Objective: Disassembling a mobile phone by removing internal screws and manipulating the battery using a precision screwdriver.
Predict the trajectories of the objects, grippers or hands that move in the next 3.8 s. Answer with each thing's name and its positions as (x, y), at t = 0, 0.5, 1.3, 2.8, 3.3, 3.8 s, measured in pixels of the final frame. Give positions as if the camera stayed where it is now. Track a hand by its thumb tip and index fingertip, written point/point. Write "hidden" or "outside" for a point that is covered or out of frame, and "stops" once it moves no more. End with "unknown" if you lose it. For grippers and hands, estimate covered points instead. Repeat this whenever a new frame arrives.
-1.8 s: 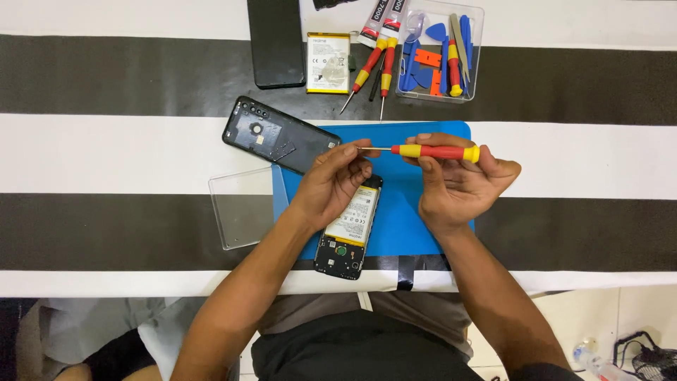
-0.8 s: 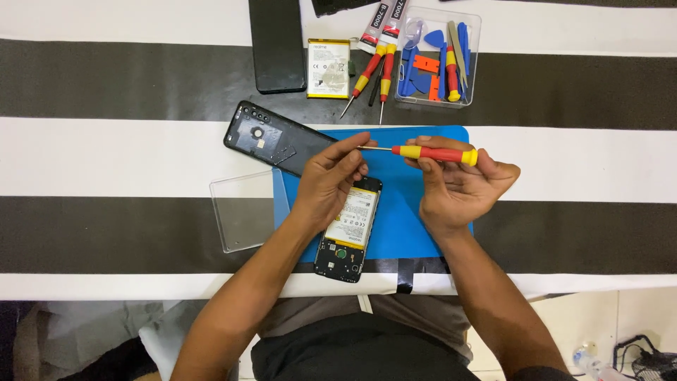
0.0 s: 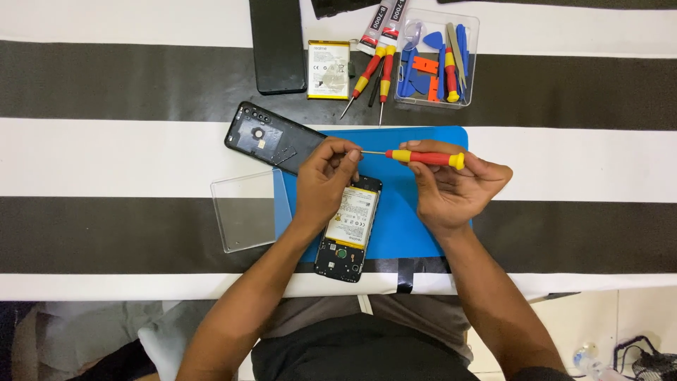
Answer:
red and yellow precision screwdriver: (422, 158) (430, 157) (428, 157) (435, 144) (449, 132) (437, 133)
right hand: (414, 162)/(473, 157) (424, 163)/(482, 160) (422, 163)/(483, 156) (437, 154)/(483, 137) (459, 137)/(495, 122) (445, 137)/(479, 123)

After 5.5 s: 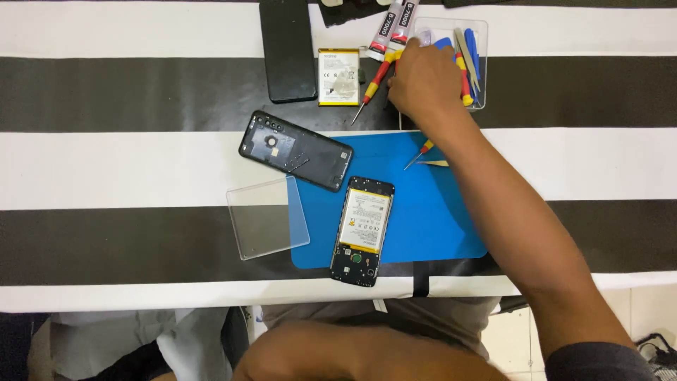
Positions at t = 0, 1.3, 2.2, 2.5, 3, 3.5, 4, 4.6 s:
red and yellow precision screwdriver: (400, 80) (468, 131) (465, 139) (461, 148) (467, 139) (419, 156) (396, 164) (392, 168)
left hand: outside (381, 159)/(388, 151) (384, 161)/(391, 155) (385, 161)/(389, 155) (388, 164)/(385, 140) (350, 145)/(357, 128) stops
right hand: (389, 83)/(414, 51) (452, 148)/(515, 105) (450, 157)/(514, 122) (445, 164)/(511, 134) (453, 158)/(521, 125) (411, 169)/(442, 122) (398, 178)/(413, 136) (395, 179)/(405, 142)

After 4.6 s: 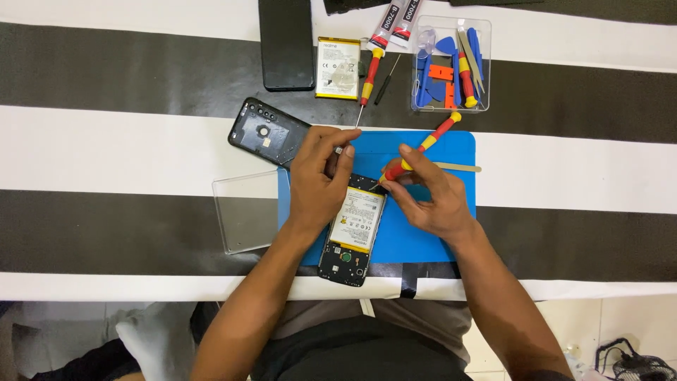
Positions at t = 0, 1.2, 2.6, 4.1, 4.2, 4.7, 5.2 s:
red and yellow precision screwdriver: (394, 171) (387, 184) stops
right hand: (393, 182)/(406, 145) (383, 190)/(387, 166) (383, 202)/(394, 175) (394, 191)/(393, 183) (389, 184)/(388, 185) (385, 185)/(394, 177) (385, 184)/(387, 184)

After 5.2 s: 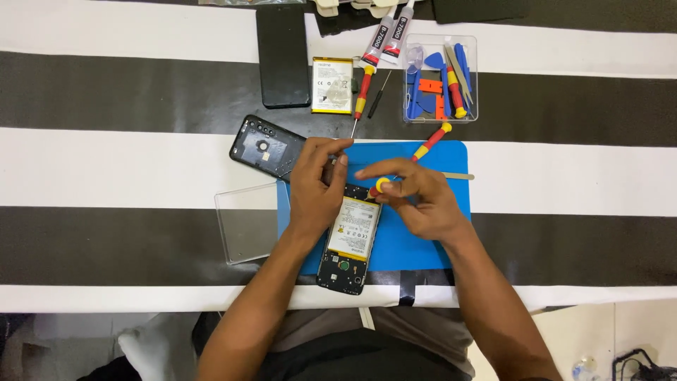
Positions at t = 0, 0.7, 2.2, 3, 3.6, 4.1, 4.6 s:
red and yellow precision screwdriver: (378, 188) (376, 194) (401, 171) (390, 171) (388, 177) (386, 178) (394, 227)
opened phone with exposed battery: (349, 239) (349, 239) (349, 239) (349, 239) (349, 239) (349, 238) (357, 213)
left hand: (340, 155)/(351, 140) (338, 154)/(351, 140) (339, 210)/(349, 185) (361, 247)/(361, 218) (361, 246)/(361, 219) (359, 246)/(361, 218) (353, 268)/(346, 215)
right hand: (376, 193)/(377, 192) (377, 192)/(376, 200) (395, 181)/(393, 161) (383, 177)/(396, 149) (394, 175)/(391, 168) (384, 181)/(392, 165) (389, 233)/(404, 216)

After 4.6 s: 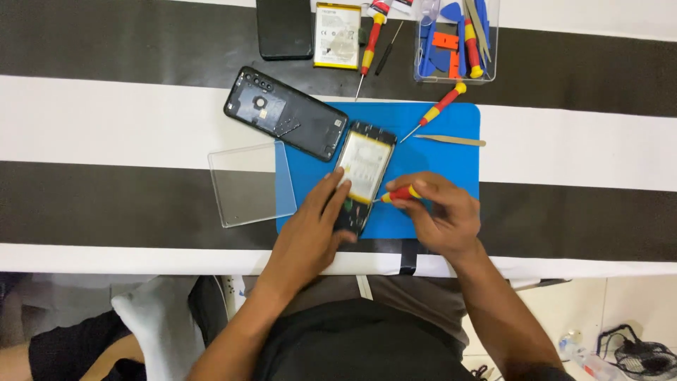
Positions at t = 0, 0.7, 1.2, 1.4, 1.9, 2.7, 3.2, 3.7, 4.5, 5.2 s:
red and yellow precision screwdriver: (401, 193) (396, 174) (381, 184) (387, 184) (401, 192) (389, 198) (391, 193) (275, 186) (253, 184) (401, 183)
opened phone with exposed battery: (362, 177) (363, 163) stops
left hand: (355, 237)/(350, 181) (360, 223)/(348, 177) (360, 222)/(348, 178) (360, 221)/(348, 177) (361, 221)/(348, 177) (360, 221)/(348, 176) (361, 221)/(348, 176) (204, 216)/(201, 200) (186, 212)/(188, 200) (331, 211)/(337, 203)
right hand: (394, 200)/(413, 181) (396, 177)/(406, 158) (383, 185)/(375, 182) (392, 181)/(386, 179) (401, 192)/(412, 179) (388, 198)/(387, 194) (391, 191)/(391, 183) (274, 193)/(281, 171) (253, 191)/(259, 170) (412, 191)/(452, 156)

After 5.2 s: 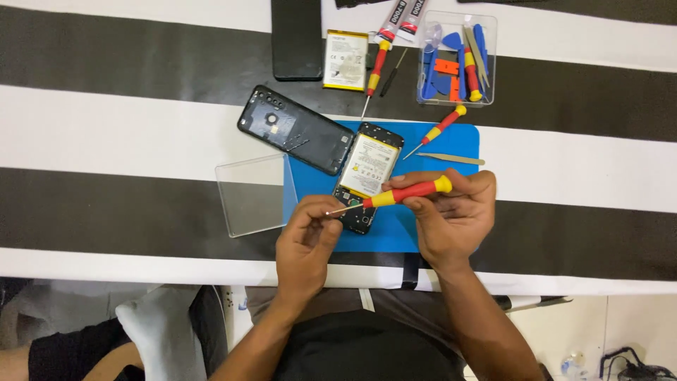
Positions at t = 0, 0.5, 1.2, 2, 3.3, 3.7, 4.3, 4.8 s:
red and yellow precision screwdriver: (404, 194) (411, 186) (419, 193) (414, 195) (407, 189) (408, 192) (376, 206) (375, 209)
left hand: (337, 219)/(342, 212) (336, 206)/(342, 208) (348, 208)/(348, 206) (348, 209)/(348, 207) (350, 208)/(347, 194) (332, 230)/(331, 209) (322, 231)/(343, 222) (323, 232)/(342, 223)
right hand: (415, 201)/(453, 169) (419, 195)/(457, 166) (422, 202)/(467, 171) (418, 205)/(461, 174) (408, 200)/(441, 168) (409, 204)/(435, 173) (377, 211)/(386, 190) (371, 214)/(381, 194)

